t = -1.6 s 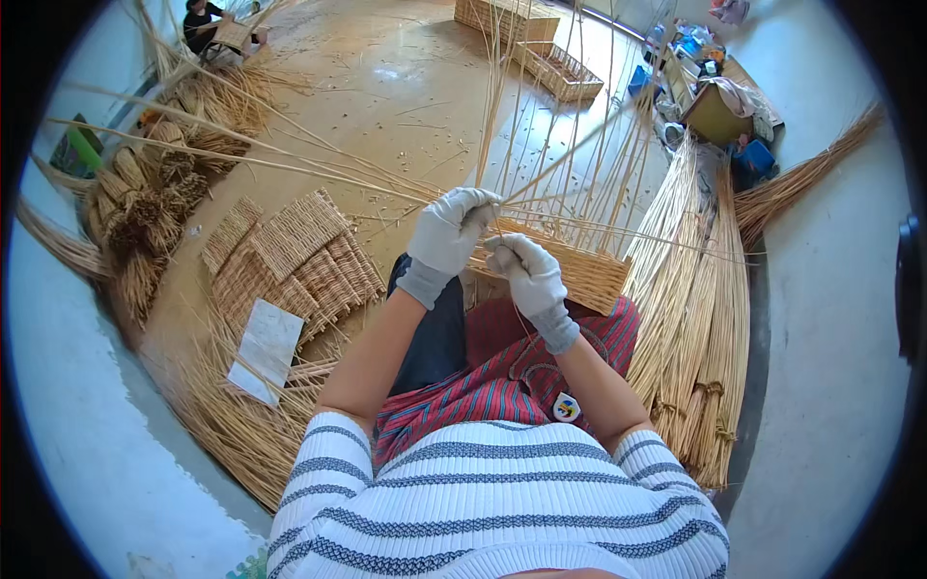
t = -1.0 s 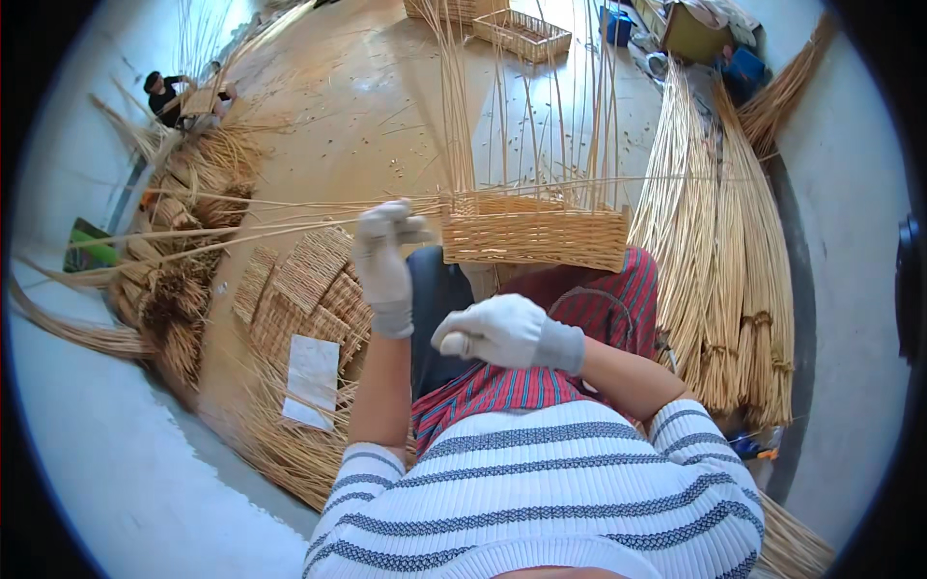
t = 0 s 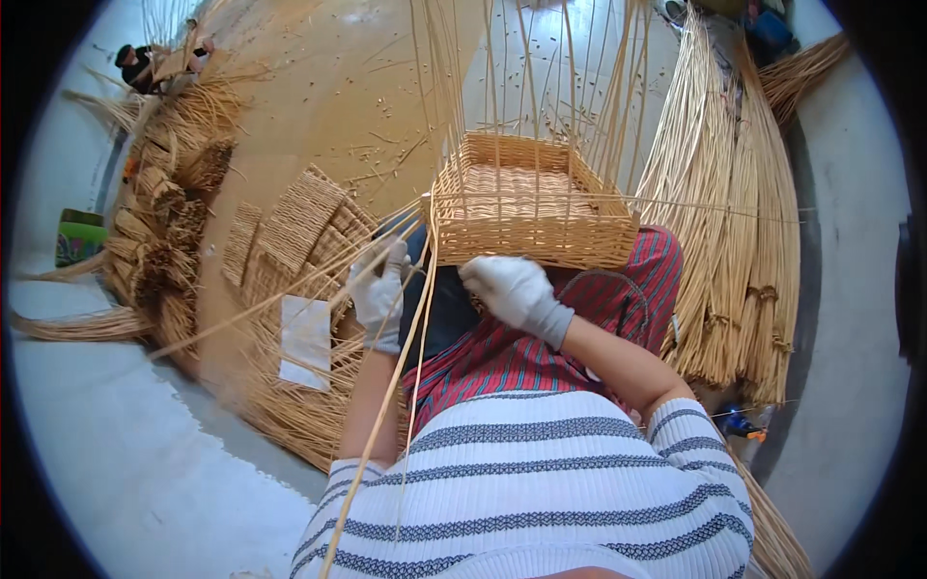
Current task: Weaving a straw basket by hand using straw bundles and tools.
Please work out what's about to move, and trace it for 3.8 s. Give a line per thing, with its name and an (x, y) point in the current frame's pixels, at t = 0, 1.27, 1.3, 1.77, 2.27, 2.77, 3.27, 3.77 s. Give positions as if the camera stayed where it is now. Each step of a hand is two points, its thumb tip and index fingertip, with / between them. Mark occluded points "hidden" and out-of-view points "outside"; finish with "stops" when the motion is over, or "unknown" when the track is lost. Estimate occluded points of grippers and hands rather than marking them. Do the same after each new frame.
left hand: (401, 243)/(398, 243) (346, 253)/(392, 223) (345, 264)/(392, 230) (465, 223)/(435, 184) (471, 221)/(441, 184) (463, 214)/(441, 186) (446, 221)/(425, 204) (512, 201)/(509, 212)
right hand: (468, 286)/(468, 276) (564, 209)/(555, 208) (564, 212)/(559, 208) (560, 215)/(560, 205) (555, 233)/(546, 225) (464, 114)/(466, 80) (594, 215)/(599, 205) (533, 137)/(534, 98)

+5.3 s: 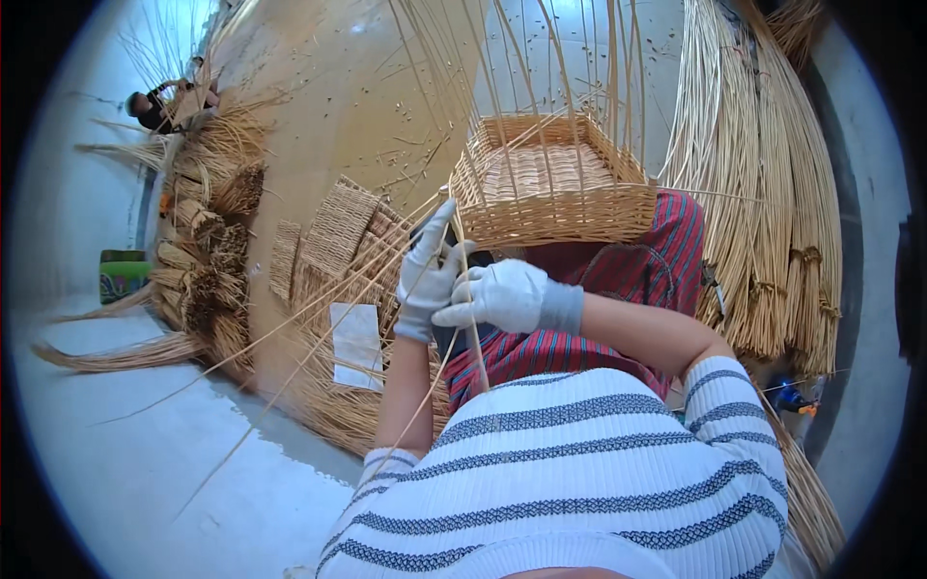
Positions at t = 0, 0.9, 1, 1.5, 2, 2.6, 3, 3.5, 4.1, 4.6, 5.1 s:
unfinished woven straw basket: (547, 184) (534, 181) (522, 185) (535, 182) (543, 184) (544, 186) (536, 186) (512, 186) (531, 180) stops
left hand: (460, 241)/(451, 212) (507, 240)/(507, 189) (545, 243)/(542, 176) (597, 219)/(610, 170) (598, 198)/(624, 168) (431, 231)/(420, 226) (449, 217)/(444, 216) (454, 218)/(470, 171) (481, 199)/(465, 186) (479, 194)/(452, 177) (533, 175)/(526, 195)
right hand: (471, 314)/(440, 320) (600, 174)/(596, 155) (599, 163)/(590, 141) (664, 167)/(668, 154) (672, 163)/(668, 123) (516, 279)/(491, 259) (417, 317)/(392, 277) (450, 339)/(460, 324) (467, 132)/(450, 91) (608, 176)/(608, 164) (540, 126)/(515, 83)

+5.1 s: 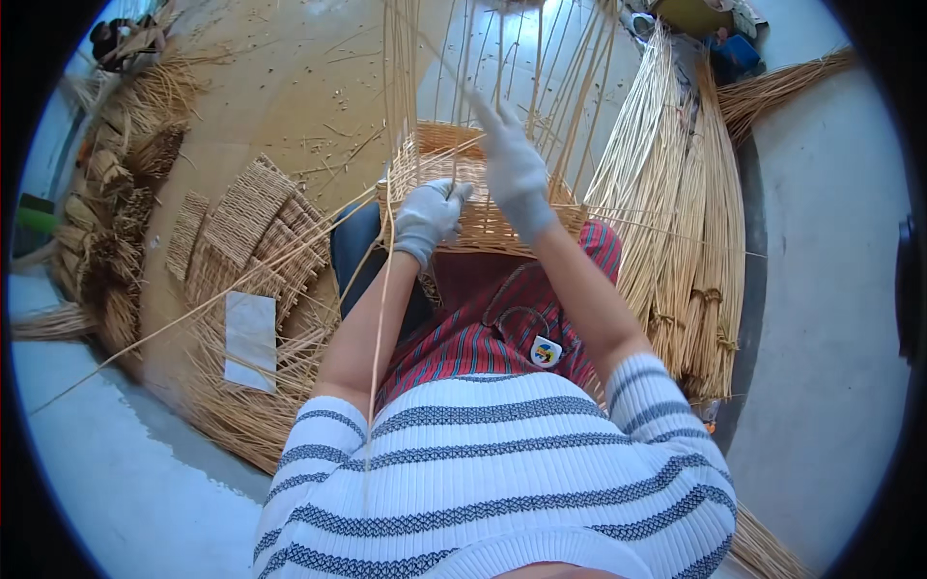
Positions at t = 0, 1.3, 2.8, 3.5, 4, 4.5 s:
left hand: (472, 186)/(458, 204) (401, 226)/(385, 182) (472, 229)/(484, 178) (534, 231)/(559, 198) (372, 217)/(357, 200) (389, 200)/(386, 170)
right hand: (494, 141)/(487, 94) (405, 109)/(461, 140) (534, 176)/(540, 161) (604, 186)/(638, 154) (355, 260)/(337, 216) (366, 278)/(375, 255)

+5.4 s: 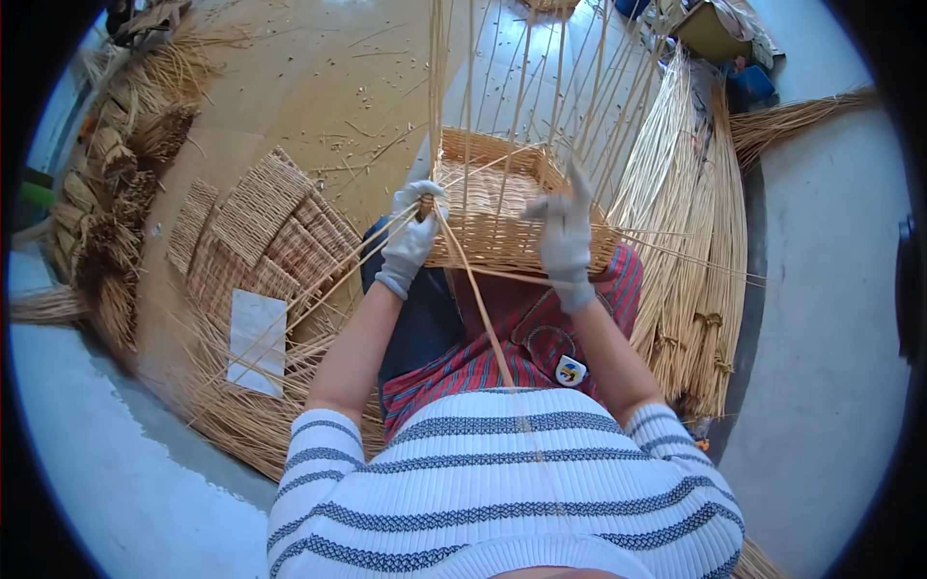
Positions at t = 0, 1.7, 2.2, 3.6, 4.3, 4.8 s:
left hand: (441, 209)/(434, 194) (422, 209)/(415, 198) (477, 249)/(481, 214) (481, 250)/(475, 191) (484, 250)/(479, 200) (481, 254)/(476, 201)
right hand: (554, 198)/(562, 168) (448, 282)/(435, 264) (535, 200)/(523, 197) (532, 130)/(544, 84) (596, 222)/(594, 214) (606, 223)/(606, 223)

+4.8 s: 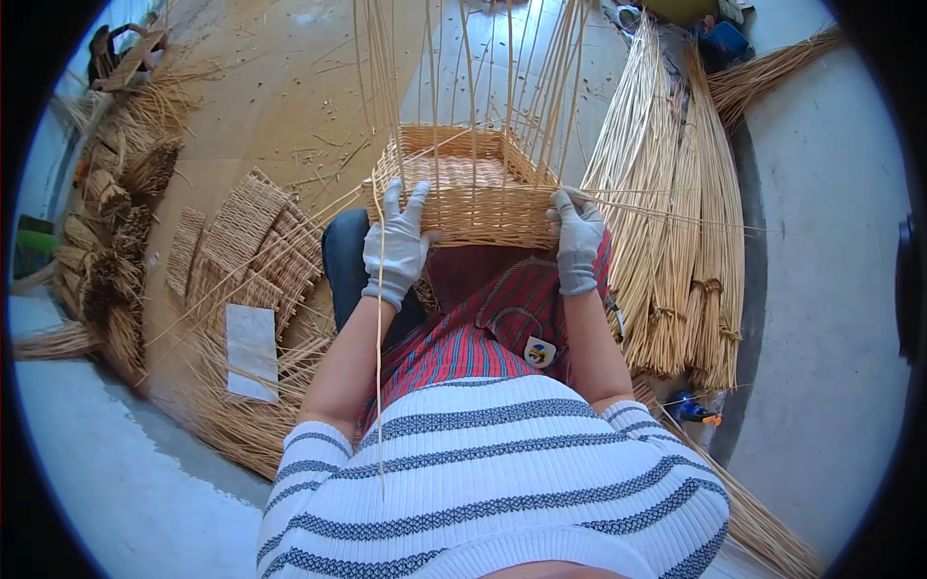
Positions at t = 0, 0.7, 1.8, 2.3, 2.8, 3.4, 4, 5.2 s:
left hand: (434, 239)/(420, 188) (456, 213)/(454, 201) (443, 219)/(437, 201) (440, 217)/(435, 197) (442, 217)/(434, 187) (439, 216)/(433, 189) (452, 215)/(461, 182) (450, 214)/(459, 182)
right hand: (560, 191)/(562, 191) (534, 199)/(534, 194) (509, 185)/(506, 183) (501, 187)/(498, 184) (523, 186)/(520, 189) (527, 188)/(522, 190) (563, 193)/(558, 197) (468, 157)/(480, 145)

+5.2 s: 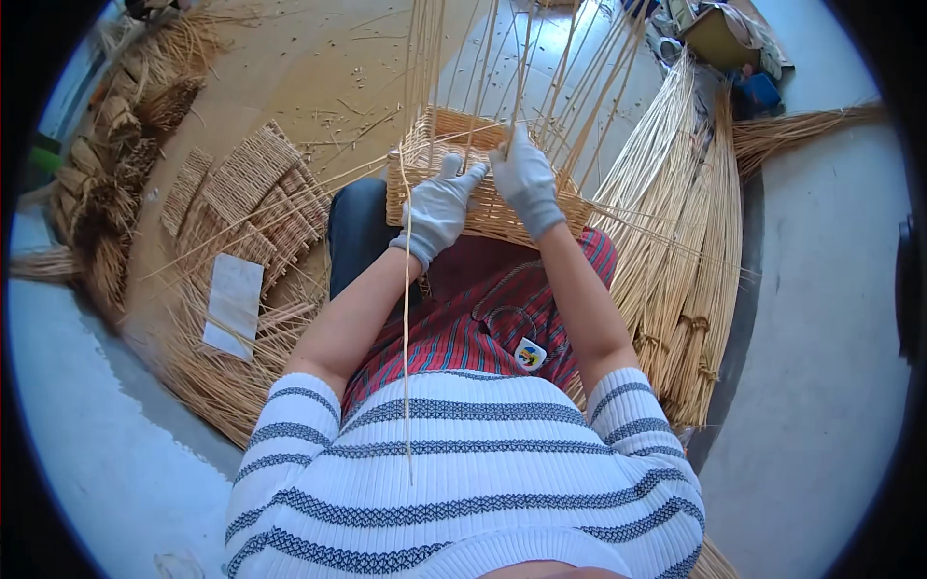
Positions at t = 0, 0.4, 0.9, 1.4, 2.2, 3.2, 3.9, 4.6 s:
left hand: (464, 200)/(479, 170) (470, 196)/(480, 169) (468, 190)/(473, 166) (468, 195)/(467, 180) (442, 207)/(463, 167) (479, 223)/(501, 173) (478, 209)/(501, 173) (542, 210)/(569, 190)
right hand: (493, 148)/(506, 139) (498, 163)/(512, 156) (517, 245)/(527, 236) (514, 136)/(514, 114) (522, 181)/(511, 184) (543, 156)/(548, 144) (610, 209)/(629, 186) (639, 187)/(658, 170)

